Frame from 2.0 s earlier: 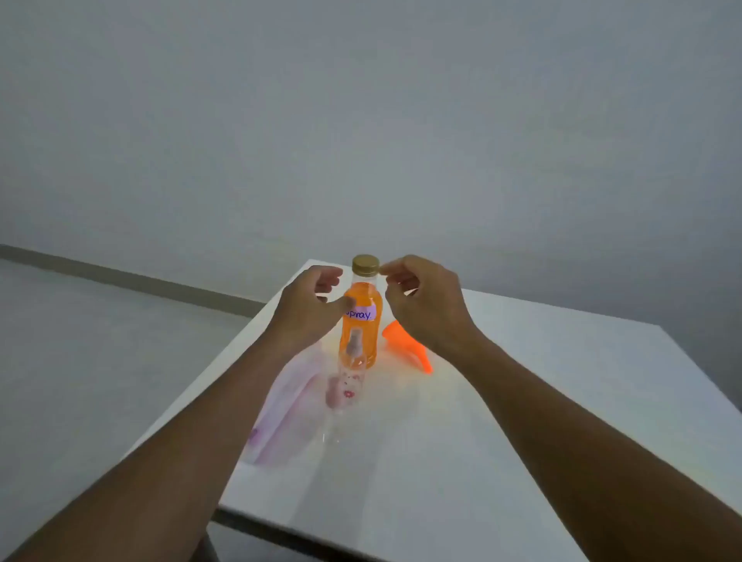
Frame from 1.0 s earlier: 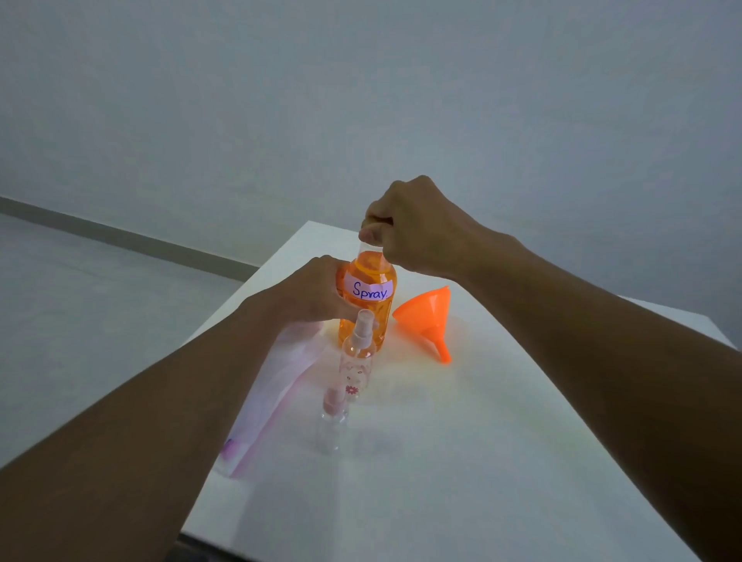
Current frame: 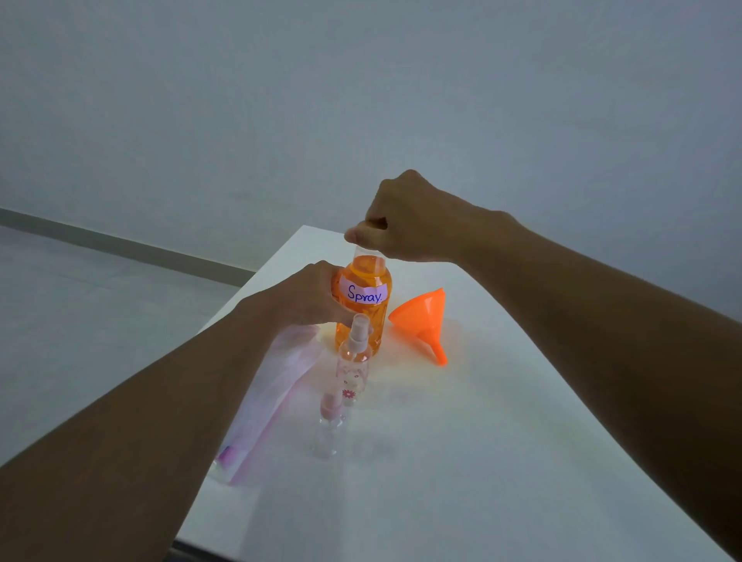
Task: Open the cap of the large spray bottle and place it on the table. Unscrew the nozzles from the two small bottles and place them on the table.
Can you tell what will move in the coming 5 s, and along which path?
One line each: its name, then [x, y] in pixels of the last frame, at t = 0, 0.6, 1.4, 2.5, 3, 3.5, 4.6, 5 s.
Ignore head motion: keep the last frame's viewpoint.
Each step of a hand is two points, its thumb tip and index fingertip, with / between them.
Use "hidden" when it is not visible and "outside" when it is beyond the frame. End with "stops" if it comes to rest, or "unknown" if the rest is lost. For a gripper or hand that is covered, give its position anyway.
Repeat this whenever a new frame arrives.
gold bottle cap: [373, 229] [370, 226] [401, 360] [403, 368] stops
small bottle with red print: [352, 372] [352, 372] [352, 372] [390, 354] [556, 420] [629, 486] [588, 480] [587, 486]
white spray nozzle: [359, 331] [359, 331] [359, 331] [418, 292] [600, 336] [670, 448] [652, 458] [662, 467]
left hand: [375, 321]/[369, 296] [375, 322]/[370, 296] [374, 334]/[363, 272] [378, 345]/[389, 310] [565, 409]/[568, 408] [639, 526]/[595, 457] [604, 494]/[584, 471] [600, 498]/[582, 474]
right hand: [349, 232]/[397, 245] [345, 236]/[377, 238] [397, 369]/[403, 371] [419, 294]/[413, 299] [584, 348]/[589, 353] [718, 469]/[666, 407] [634, 460]/[629, 428] [648, 483]/[645, 418]

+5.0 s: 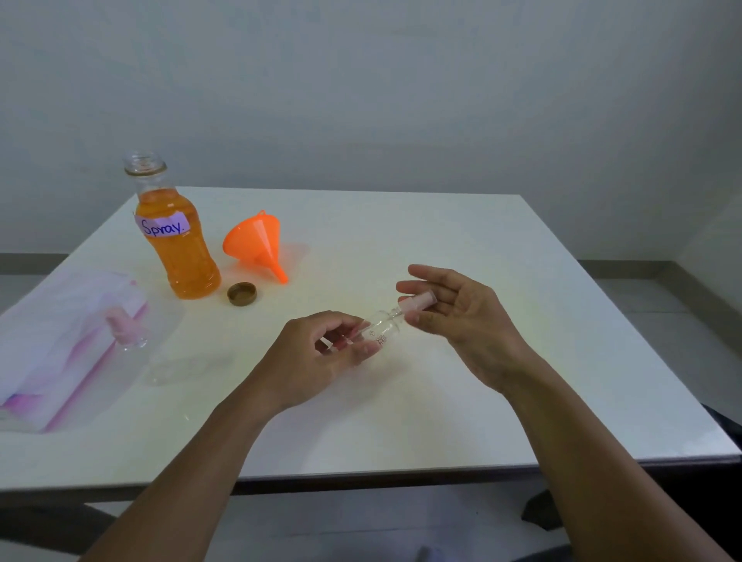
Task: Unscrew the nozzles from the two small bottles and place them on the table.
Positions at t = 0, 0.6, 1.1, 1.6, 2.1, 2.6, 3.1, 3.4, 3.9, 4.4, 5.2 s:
small bottle with red print: [365, 335] [397, 320] [470, 296] [478, 304] [491, 311] stops
white spray nozzle: [416, 304] [589, 256] [539, 291] [522, 307] [518, 310] [512, 321] hidden hidden hidden hidden hidden
small plain clear bottle: [148, 363] [148, 363] [148, 363] [148, 363] [148, 363] [148, 363] [148, 355] [148, 349] [280, 353] [324, 333] [340, 335]
pink spray nozzle: [123, 326] [123, 326] [123, 326] [123, 326] [123, 326] [123, 326] [123, 326] [139, 319] [307, 333] [368, 300] [371, 302]
left hand: [375, 341]/[372, 330] [405, 340]/[394, 313] [475, 311]/[460, 289] [486, 330]/[466, 293] [497, 341]/[480, 300] [425, 360]/[418, 323] [152, 368]/[96, 347] [171, 342]/[147, 328] [302, 366]/[291, 319] [344, 339]/[338, 315] [348, 336]/[352, 326]
right hand: [412, 320]/[413, 273] [577, 258]/[587, 248] [525, 288]/[535, 275] [509, 301]/[521, 299] [508, 307]/[514, 304] [575, 296]/[576, 279] [312, 378]/[307, 349] [284, 383]/[284, 348] [314, 329]/[312, 324] [359, 305]/[359, 316] [372, 311]/[391, 250]

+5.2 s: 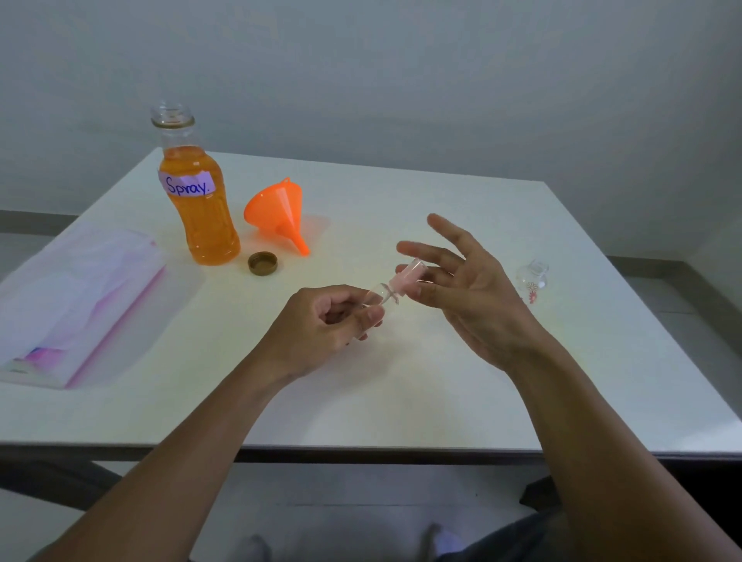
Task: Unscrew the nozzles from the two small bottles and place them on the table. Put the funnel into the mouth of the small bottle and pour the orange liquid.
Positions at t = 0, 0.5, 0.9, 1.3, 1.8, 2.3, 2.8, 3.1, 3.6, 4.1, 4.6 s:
large bottle labeled Spray: [196, 192] [196, 192] [196, 192] [196, 192] [196, 192] [196, 192] [196, 192] [196, 192] [196, 192] [198, 195] [188, 166]
orange funnel: [277, 212] [277, 212] [277, 212] [277, 212] [277, 212] [277, 212] [277, 212] [277, 212] [277, 212] [275, 210] [294, 154]
small plain clear bottle: [369, 309] [366, 309] [371, 307] [368, 305] [372, 287] [379, 285] [381, 288] [382, 292] [381, 297] [381, 301] [381, 306]
pink spray nozzle: [406, 277] [406, 276] [408, 275] [405, 264] [476, 216] [415, 281] [410, 287] [410, 288] [403, 289] [396, 289] [385, 289]
left hand: [380, 310]/[382, 301] [381, 313]/[380, 302] [381, 309]/[385, 309] [373, 302]/[385, 311] [375, 307]/[374, 304] [384, 302]/[377, 281] [385, 311]/[376, 288] [386, 327]/[373, 281] [188, 222]/[156, 189] [223, 197]/[164, 154] [216, 171]/[167, 122]
right hand: [408, 286]/[426, 225] [391, 287]/[416, 234] [400, 287]/[411, 237] [398, 273]/[406, 232] [471, 216]/[489, 188] [400, 281]/[413, 263] [408, 282]/[419, 277] [407, 289]/[426, 277] [322, 225]/[306, 204] [272, 238]/[304, 208] [279, 181]/[325, 125]

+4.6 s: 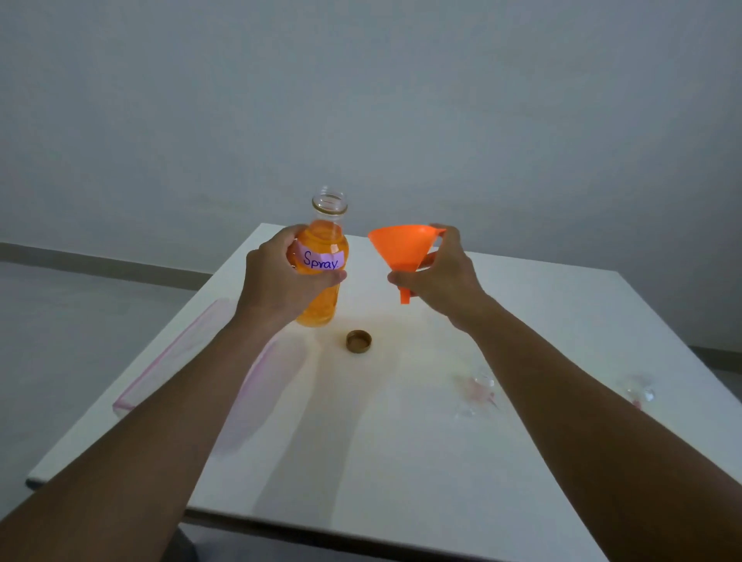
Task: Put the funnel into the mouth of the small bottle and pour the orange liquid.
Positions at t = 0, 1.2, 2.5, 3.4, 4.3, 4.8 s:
large bottle labeled Spray: [321, 262] [400, 323] [398, 341] [407, 322] [412, 303] [416, 304]
orange funnel: [405, 253] [516, 314] [517, 340] [515, 341] [521, 334] [519, 335]
left hand: [348, 270]/[311, 227] [425, 335]/[387, 277] [425, 352]/[380, 296] [401, 358]/[416, 283] [391, 334]/[425, 266] [394, 330]/[429, 263]
right hand: [392, 277]/[432, 229] [491, 355]/[544, 289] [498, 369]/[541, 292] [512, 374]/[528, 297] [520, 359]/[534, 288] [518, 363]/[531, 291]

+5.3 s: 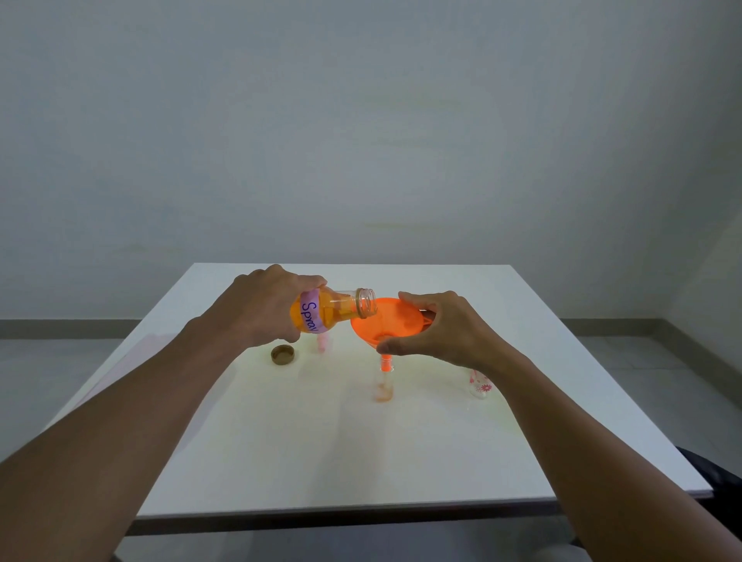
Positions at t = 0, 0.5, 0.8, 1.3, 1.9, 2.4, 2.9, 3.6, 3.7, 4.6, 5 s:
left hand: [291, 332]/[320, 277] [292, 329]/[323, 276] [293, 331]/[323, 277] [294, 327]/[325, 274] [290, 326]/[325, 274] [293, 325]/[325, 271] [291, 323]/[324, 273] [291, 324]/[325, 272] [290, 324]/[324, 272] [302, 338]/[322, 278] [312, 339]/[317, 273]

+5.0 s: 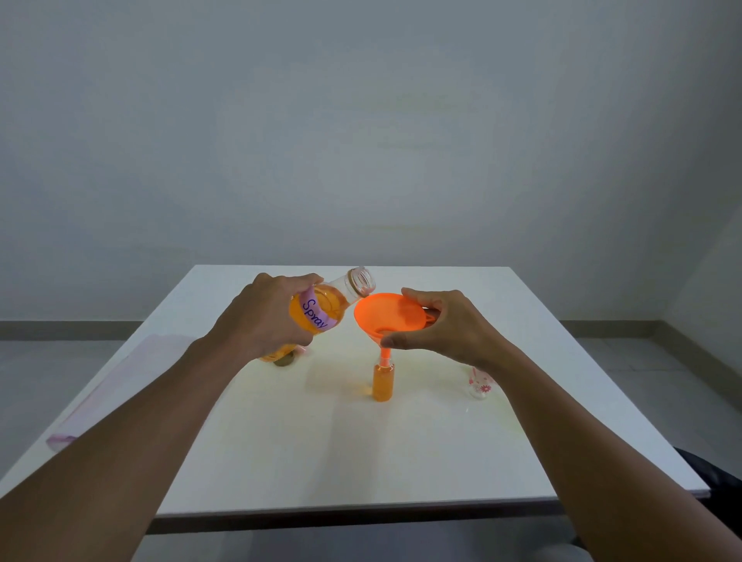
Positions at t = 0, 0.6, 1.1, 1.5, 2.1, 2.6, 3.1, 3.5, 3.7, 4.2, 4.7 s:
large bottle labeled Spray: [313, 312] [312, 320] [317, 306] [382, 287] [423, 286] [426, 287] [429, 287] stops
orange funnel: [390, 320] [390, 317] [407, 296] [496, 280] [518, 292] [518, 294] [523, 294] [523, 294] [519, 294] [517, 299] [509, 312]
left hand: [313, 340]/[318, 275] [321, 343]/[308, 283] [326, 335]/[313, 270] [389, 314]/[383, 248] [426, 309]/[423, 248] [430, 309]/[426, 249] [433, 310]/[432, 251] [433, 310]/[433, 250] [433, 311]/[432, 250] [433, 312]/[434, 251] [422, 312]/[440, 259]
right hand: [386, 340]/[404, 288] [384, 337]/[404, 287] [401, 313]/[423, 266] [494, 298]/[509, 259] [521, 310]/[530, 269] [526, 312]/[530, 269] [531, 314]/[532, 271] [532, 314]/[530, 272] [528, 315]/[528, 271] [526, 322]/[523, 277] [515, 334]/[511, 285]

